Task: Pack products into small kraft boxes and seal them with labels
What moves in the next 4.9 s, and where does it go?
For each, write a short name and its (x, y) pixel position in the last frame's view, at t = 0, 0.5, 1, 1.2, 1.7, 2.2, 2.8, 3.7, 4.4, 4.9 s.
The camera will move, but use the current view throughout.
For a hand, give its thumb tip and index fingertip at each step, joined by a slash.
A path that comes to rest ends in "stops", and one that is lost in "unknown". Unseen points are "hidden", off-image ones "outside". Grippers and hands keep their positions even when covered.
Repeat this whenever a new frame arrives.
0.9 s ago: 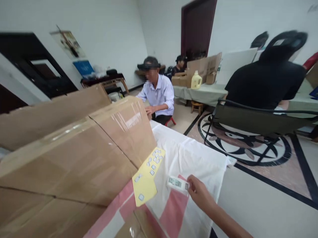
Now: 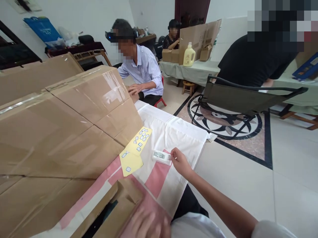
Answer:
left hand: (162, 196)/(152, 186) (169, 161)/(159, 152) (170, 162)/(164, 154) (170, 163)/(168, 156) (168, 163)/(171, 157) (169, 163)/(171, 157) (169, 163)/(170, 159) (170, 162)/(170, 159) (164, 173)/(163, 167) unknown
right hand: (172, 157)/(171, 157) (173, 155)/(174, 155) (177, 159)/(178, 158) (176, 159)/(178, 158) (174, 158)/(174, 159) (170, 159)/(173, 163) (170, 156)/(173, 163) (170, 157)/(172, 162) (169, 171)/(170, 176) unknown

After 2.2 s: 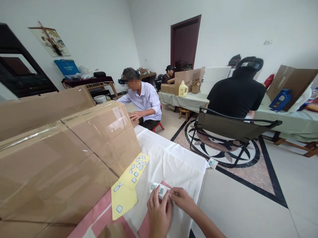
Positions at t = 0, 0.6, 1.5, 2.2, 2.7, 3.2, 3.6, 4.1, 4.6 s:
small kraft box with teal product: (113, 232) (113, 232) (113, 232) (113, 232) (113, 232) outside outside outside outside
left hand: (167, 199)/(169, 191) (168, 199)/(169, 193) (168, 198)/(169, 194) (162, 214)/(161, 205) unknown
right hand: (168, 194)/(172, 200) (168, 190)/(172, 199) (168, 191)/(171, 197) (168, 210)/(169, 217) unknown

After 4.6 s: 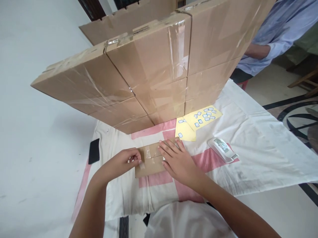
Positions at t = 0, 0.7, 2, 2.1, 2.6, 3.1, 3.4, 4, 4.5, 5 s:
small kraft box with teal product: (154, 159) (153, 159) (157, 159) (157, 160) (157, 160) (159, 156) (179, 158) (179, 158) hidden hidden
yellow sheet with many labels: (203, 117) (203, 117) (203, 117) (203, 117) (201, 119) (201, 118) (206, 125) stops
left hand: (140, 159)/(139, 164) (141, 160)/(141, 159) (144, 154)/(143, 146) (144, 154)/(143, 146) (143, 152)/(143, 147) (143, 146)/(140, 139) (184, 122)/(180, 117) (208, 117)/(213, 113) (210, 118)/(211, 116) (210, 119)/(212, 116)
right hand: (162, 161)/(158, 149) (161, 161)/(158, 149) (190, 137)/(186, 135) (202, 128)/(197, 127) (217, 119)/(213, 116) (220, 116)/(220, 109) (225, 116)/(222, 110) (228, 117)/(226, 111) stops

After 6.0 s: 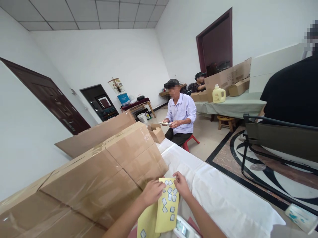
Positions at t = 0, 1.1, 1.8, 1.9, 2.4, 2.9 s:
left hand: (161, 190)/(164, 190) outside outside outside outside outside
right hand: (175, 182)/(174, 177) outside outside outside outside outside

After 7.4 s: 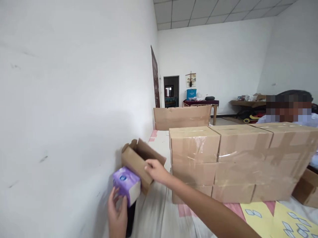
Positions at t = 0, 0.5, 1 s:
small kraft box: (143, 163) (195, 203) outside
purple tissue pack: (127, 184) outside outside

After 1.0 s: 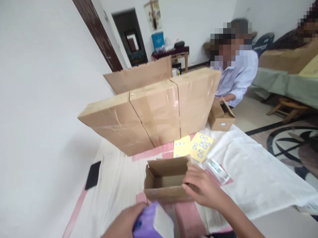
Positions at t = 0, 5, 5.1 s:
small kraft box: (168, 180) (205, 177) (205, 177)
purple tissue pack: (153, 223) hidden (179, 179)
white tape dispenser: (218, 171) (227, 173) (226, 170)
left hand: outside/(146, 201) (231, 195)/(224, 179) (232, 189)/(225, 173)
right hand: (184, 183)/(189, 190) (232, 184)/(230, 187) (234, 179)/(233, 183)

